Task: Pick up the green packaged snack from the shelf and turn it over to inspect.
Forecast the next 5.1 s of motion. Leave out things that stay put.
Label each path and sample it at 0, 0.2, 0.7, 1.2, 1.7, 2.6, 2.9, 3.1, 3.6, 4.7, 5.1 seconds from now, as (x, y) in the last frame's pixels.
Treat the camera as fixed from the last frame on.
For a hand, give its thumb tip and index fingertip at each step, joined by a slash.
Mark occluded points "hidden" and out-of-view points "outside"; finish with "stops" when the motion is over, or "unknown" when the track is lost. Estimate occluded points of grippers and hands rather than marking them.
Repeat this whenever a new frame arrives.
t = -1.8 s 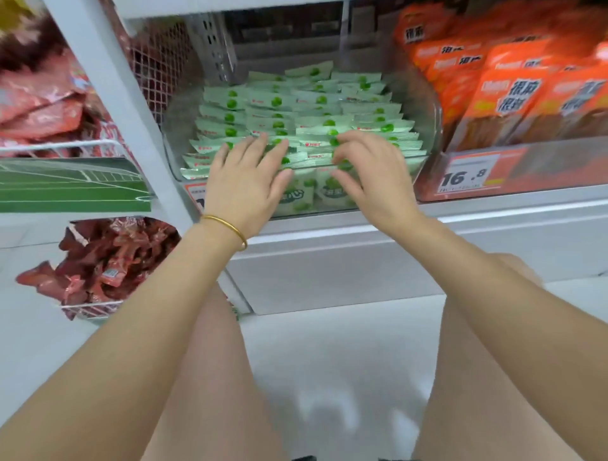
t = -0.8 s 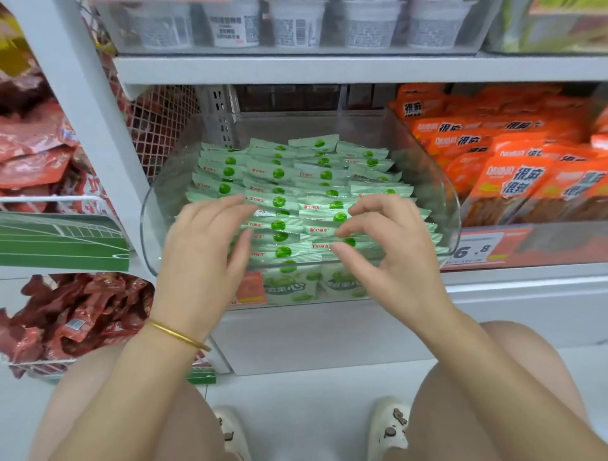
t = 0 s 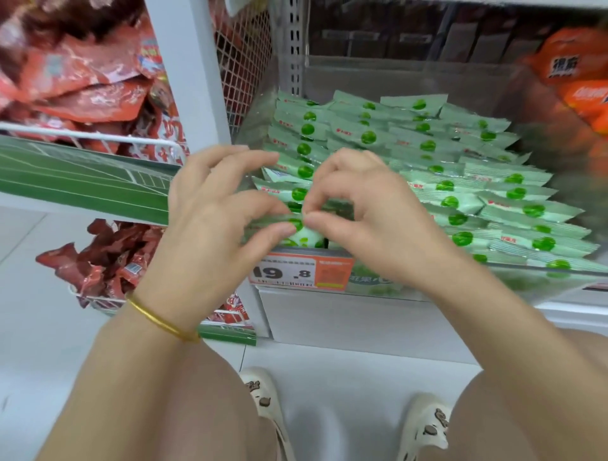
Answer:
green apple candy packet: (290, 235) (291, 191) (363, 169) (387, 160) (382, 154) (381, 166) (370, 149) (322, 138) (293, 167) (278, 236) (294, 238)
left hand: (297, 220)/(286, 214) (294, 142)/(292, 139) (352, 152)/(319, 81) (362, 162)/(364, 121) (373, 163)/(343, 85) (383, 200)/(391, 103) (374, 177)/(353, 84) (366, 166)/(331, 71) (269, 154)/(264, 88) (270, 191)/(274, 191) (293, 209)/(285, 197)
right hand: (299, 214)/(299, 218) (323, 143)/(328, 142) (401, 117)/(411, 173) (413, 136)/(400, 153) (441, 113)/(417, 115) (422, 146)/(391, 153) (407, 139)/(394, 132) (375, 151)/(356, 129) (318, 168)/(332, 127) (282, 235)/(289, 230) (286, 213)/(288, 210)

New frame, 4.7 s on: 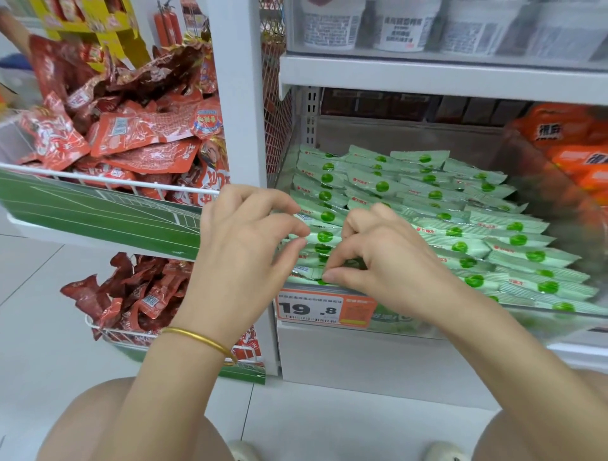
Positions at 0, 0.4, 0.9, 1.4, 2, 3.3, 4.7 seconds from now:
green apple candy packet: (312, 276) (326, 278) stops
green apple candy packet: hidden (319, 248) (315, 255) (332, 221) (389, 184) (429, 202) (357, 212)
left hand: (306, 237)/(307, 235) (325, 252)/(315, 240) (326, 267)/(312, 203) (331, 266)/(306, 162) (320, 199)/(326, 151) (424, 234)/(403, 167) (301, 177)/(317, 178)
right hand: (312, 274)/(317, 269) (316, 255)/(317, 251) (315, 245)/(320, 239) (353, 189)/(357, 193) (425, 162)/(430, 166) (489, 150)/(443, 184) (376, 209)/(383, 187)

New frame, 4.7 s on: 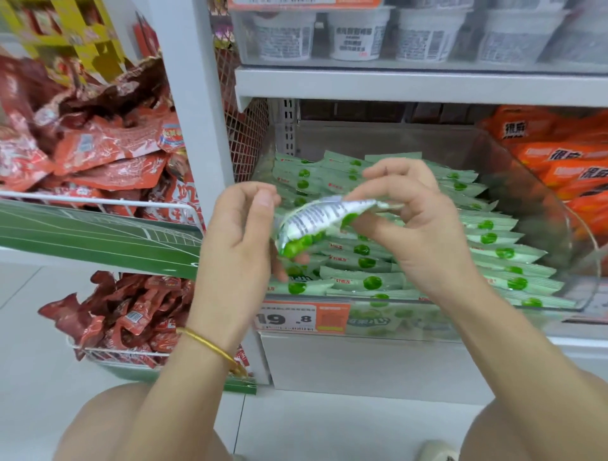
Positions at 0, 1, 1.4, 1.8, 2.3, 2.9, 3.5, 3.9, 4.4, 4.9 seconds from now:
green apple candy packet: (321, 221) (290, 259) (294, 262) (293, 273) hidden hidden hidden hidden hidden hidden
green apple candy packet: hidden hidden hidden hidden hidden (311, 245) (312, 236) (351, 201) (374, 192) (357, 219)
left hand: (263, 188)/(279, 189) (283, 234)/(285, 237) (267, 262)/(273, 264) (282, 245)/(282, 247) (280, 257)/(289, 217) (281, 246)/(302, 210) (268, 256)/(300, 168) (281, 256)/(297, 175) (285, 251)/(303, 181) (338, 224)/(338, 165)
right hand: (340, 216)/(344, 194) (273, 264)/(281, 242) (280, 268)/(289, 248) (297, 274)/(310, 259) (290, 269)/(298, 265) (291, 250)/(299, 244) (312, 205)/(314, 214) (389, 170)/(389, 178) (419, 172)/(415, 178) (391, 181)/(390, 190)

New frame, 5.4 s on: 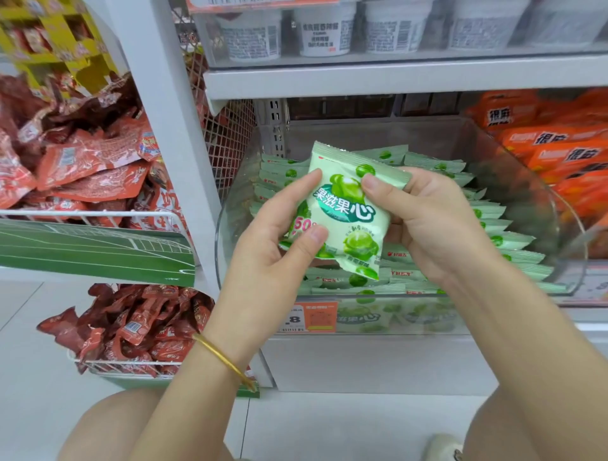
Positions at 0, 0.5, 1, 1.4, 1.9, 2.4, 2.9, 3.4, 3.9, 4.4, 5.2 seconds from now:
green apple candy packet: (348, 211) (299, 179) (325, 200) (303, 190) (325, 183) (287, 214) (246, 248) (266, 253) (276, 267) (276, 267) hidden
green apple candy packet: hidden hidden hidden hidden hidden hidden hidden hidden (273, 243) (276, 236) (320, 178)
left hand: (326, 229)/(328, 174) (315, 213)/(301, 159) (341, 243)/(324, 165) (288, 195)/(261, 165) (255, 226)/(267, 203) (253, 279)/(269, 273) (244, 275)/(270, 271) (260, 264)/(270, 244) (280, 261)/(277, 272) (286, 258)/(284, 268) (290, 259)/(285, 254)
right hand: (358, 182)/(351, 184) (384, 145)/(335, 169) (351, 189)/(351, 162) (367, 191)/(350, 142) (339, 182)/(344, 165) (313, 206)/(314, 196) (258, 255)/(274, 240) (277, 252)/(288, 239) (280, 254)/(291, 252) (285, 227)/(293, 224) (349, 157)/(358, 161)

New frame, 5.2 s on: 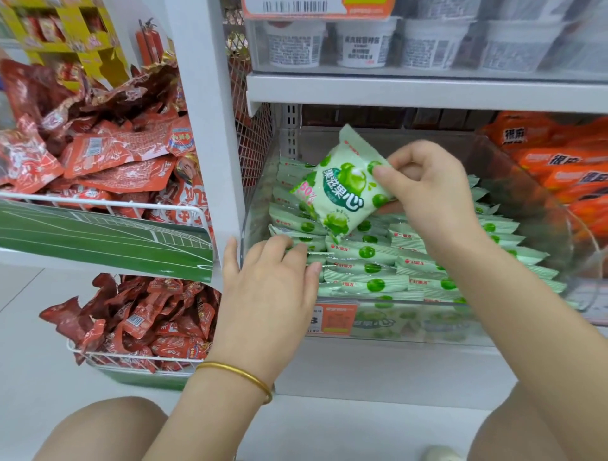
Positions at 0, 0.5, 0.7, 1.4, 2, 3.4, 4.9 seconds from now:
green apple candy packet: (346, 183) (373, 197) (376, 205) (374, 199) (362, 182) (382, 181) (304, 236)
left hand: (313, 260)/(304, 256) (318, 177)/(320, 153) (369, 197)/(359, 147) (363, 203)/(349, 174) (358, 199)/(336, 119) (289, 204)/(305, 188) (308, 264)/(291, 248)
right hand: (374, 166)/(385, 170) (399, 176)/(411, 178) (397, 181)/(407, 183) (395, 183)/(386, 185) (390, 179)/(382, 164) (386, 175)/(392, 174) (304, 236)/(309, 232)

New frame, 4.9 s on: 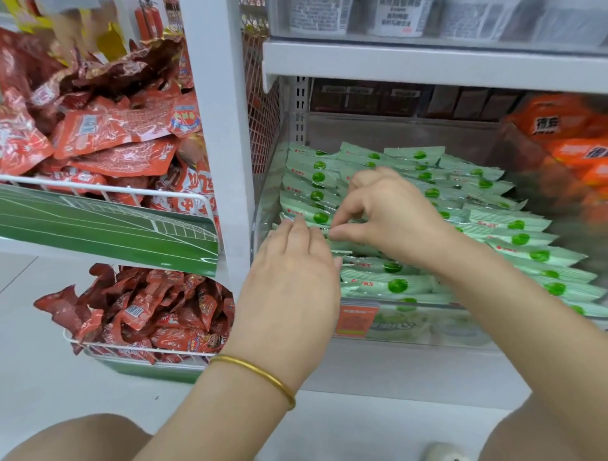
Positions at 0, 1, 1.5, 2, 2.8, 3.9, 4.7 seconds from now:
green apple candy packet: (307, 210) (324, 185) (400, 184) (391, 198) (398, 188) (395, 194) (381, 178)
left hand: (322, 260)/(302, 241) (345, 247)/(306, 240) (346, 234)/(319, 220) (388, 208)/(377, 148) (397, 236)/(370, 174) (396, 218)/(376, 142) (312, 161)/(328, 161)
right hand: (318, 230)/(323, 224) (351, 152)/(342, 156) (437, 157)/(437, 162) (414, 164)/(402, 176) (431, 157)/(414, 179) (400, 191)/(414, 136) (387, 197)/(400, 171)

